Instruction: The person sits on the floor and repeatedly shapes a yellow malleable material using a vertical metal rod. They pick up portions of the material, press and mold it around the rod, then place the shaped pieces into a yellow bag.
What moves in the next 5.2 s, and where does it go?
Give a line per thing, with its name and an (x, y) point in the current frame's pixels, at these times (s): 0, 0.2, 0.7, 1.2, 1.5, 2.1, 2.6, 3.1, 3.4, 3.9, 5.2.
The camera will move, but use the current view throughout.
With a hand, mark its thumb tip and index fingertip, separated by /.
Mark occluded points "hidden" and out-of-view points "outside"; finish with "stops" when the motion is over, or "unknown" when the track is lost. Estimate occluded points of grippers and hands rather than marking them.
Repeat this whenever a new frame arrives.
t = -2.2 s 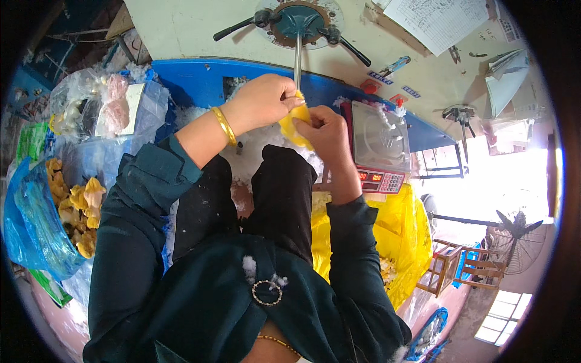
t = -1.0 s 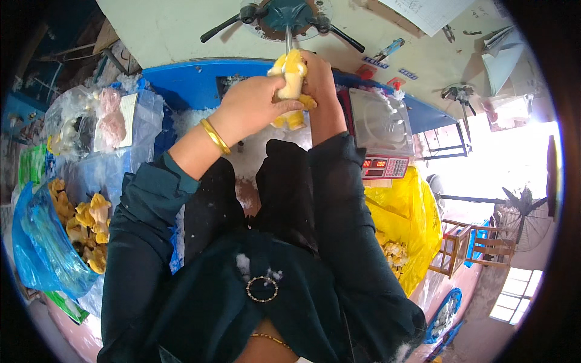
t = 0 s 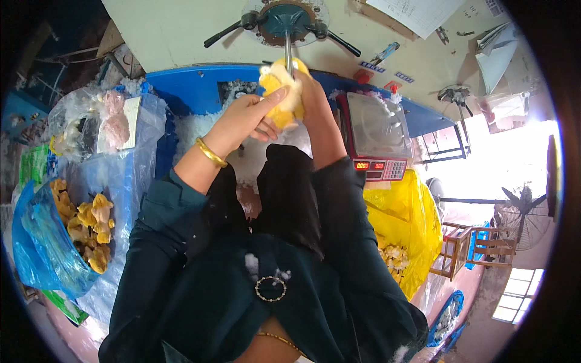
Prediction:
yellow plush toy: (283, 93) (284, 94) (282, 88) (282, 83) (278, 74) (281, 79) (288, 105) (288, 98) (282, 115) (335, 124) (325, 140)
left hand: (285, 98)/(277, 119) (293, 110)/(285, 126) (278, 117)/(277, 110) (301, 103)/(300, 98) (287, 84)/(283, 88) (274, 79)/(274, 77) (295, 96)/(299, 100) (290, 80)/(295, 94) (292, 98)/(298, 108) (254, 130)/(263, 141) (113, 223)/(105, 224)
right hand: (294, 70)/(280, 74) (292, 76)/(283, 76) (286, 69)/(280, 70) (290, 57)/(287, 63) (286, 52)/(278, 56) (299, 61)/(291, 64) (296, 69)/(280, 74) (287, 65)/(274, 69) (294, 72)/(278, 75) (357, 107)/(344, 115) (331, 164)/(331, 147)

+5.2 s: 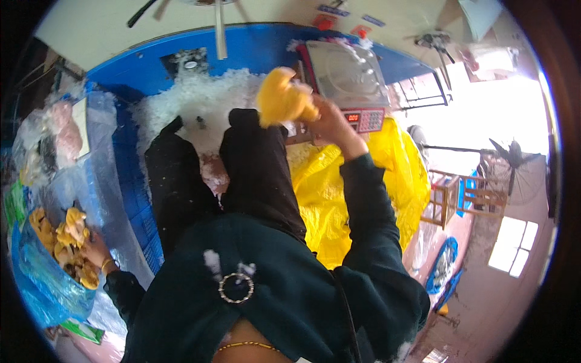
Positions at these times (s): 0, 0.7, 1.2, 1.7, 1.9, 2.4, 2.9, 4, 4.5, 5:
yellow plush toy: (284, 98) (219, 32) hidden hidden hidden hidden hidden hidden hidden hidden
yellow plush toy: (76, 226) (76, 226) (71, 218) (148, 155) (169, 140) (203, 138) (229, 114) (222, 60) (236, 90) (230, 65)
left hand: (94, 232)/(88, 234) (96, 234)/(88, 236) (83, 219)/(72, 221) (145, 148)/(141, 140) (143, 132)/(131, 129) (198, 133)/(201, 130) (223, 127)/(217, 118) (237, 14)/(221, 21) (237, 48)/(226, 55) (243, 45)/(221, 58)
right hand: (294, 123)/(293, 105) (227, 42)/(227, 47) (406, 169)/(422, 167) (187, 143)/(184, 122) (182, 131)/(190, 114) (235, 103)/(226, 90) (245, 111)/(249, 100) (231, 58)/(240, 68) (229, 76)/(248, 72) (246, 75)/(257, 73)

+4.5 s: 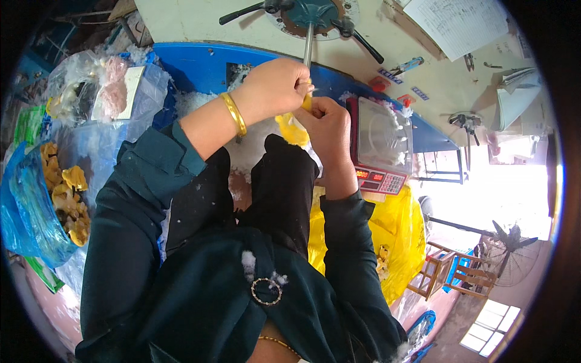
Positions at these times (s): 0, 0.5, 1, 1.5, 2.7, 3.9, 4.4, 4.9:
yellow plush toy: (294, 123) (297, 100) (304, 86) (294, 99) (298, 67) (292, 76) (291, 88) (300, 83)
left hand: (309, 87)/(298, 89) (315, 87)/(291, 90) (317, 103)/(285, 93) (282, 122)/(275, 106) (292, 87)/(290, 83) (291, 80)/(293, 81) (279, 90)/(285, 80) (310, 78)/(313, 80)
right hand: (294, 109)/(309, 111) (309, 114)/(318, 116) (327, 51)/(314, 58) (327, 86)/(311, 88) (298, 48)/(294, 40) (319, 52)/(308, 53) (320, 68)/(309, 67) (292, 61)/(289, 56)

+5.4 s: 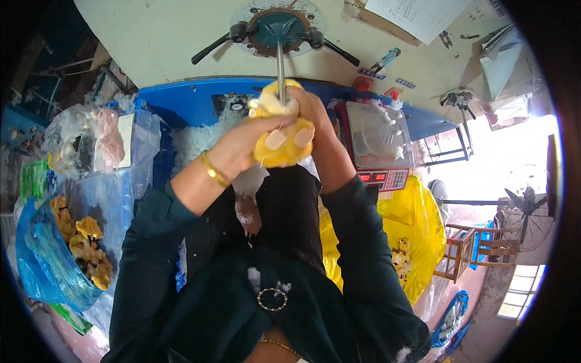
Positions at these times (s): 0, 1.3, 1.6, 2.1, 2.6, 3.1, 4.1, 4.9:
yellow plush toy: (281, 125) (373, 151) (373, 151) (408, 189) hidden hidden hidden hidden
yellow plush toy: (89, 228) (89, 228) (89, 228) (89, 228) (98, 202) (225, 205) (305, 139) (301, 140)
left hand: (288, 112)/(296, 112) (231, 175)/(240, 182) (230, 187)/(238, 191) (199, 188)/(203, 190) (107, 196)/(103, 196) (227, 199)/(230, 180) (281, 134)/(281, 126) (301, 105)/(290, 115)
right hand: (276, 97)/(272, 92) (395, 178)/(402, 176) (392, 166)/(404, 147) (390, 203)/(393, 196) (406, 233)/(407, 223) (234, 190)/(232, 181) (317, 134)/(323, 131) (294, 148)/(303, 143)

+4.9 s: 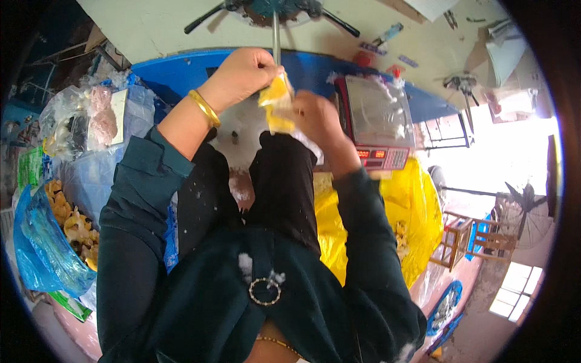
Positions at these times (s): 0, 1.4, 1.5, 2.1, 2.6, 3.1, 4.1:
yellow plush toy: (279, 103) (266, 96) (267, 94) (267, 95) (271, 99) (271, 79) (272, 58)
left hand: (283, 70)/(272, 81) (284, 75)/(261, 92) (284, 76)/(259, 94) (264, 115)/(255, 97) (275, 111)/(259, 112) (284, 97)/(275, 115) (289, 76)/(290, 73)
right hand: (277, 115)/(288, 110) (279, 83)/(284, 85) (286, 78)/(285, 83) (298, 70)/(286, 82) (293, 70)/(277, 71) (280, 56)/(266, 61) (279, 27)/(275, 34)

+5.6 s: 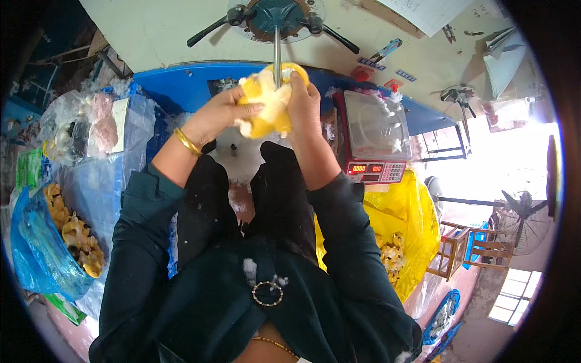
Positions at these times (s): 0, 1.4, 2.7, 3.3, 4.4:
yellow plush toy: (270, 102) (274, 113) hidden hidden hidden
yellow plush toy: hidden hidden (163, 167) (248, 169) (273, 100)
left hand: (261, 108)/(266, 99) (283, 99)/(290, 103) (154, 180)/(156, 167) (243, 171)/(244, 160) (260, 77)/(264, 72)
right hand: (294, 72)/(281, 77) (286, 73)/(268, 77) (256, 146)/(247, 138) (255, 174)/(264, 163) (285, 108)/(291, 106)

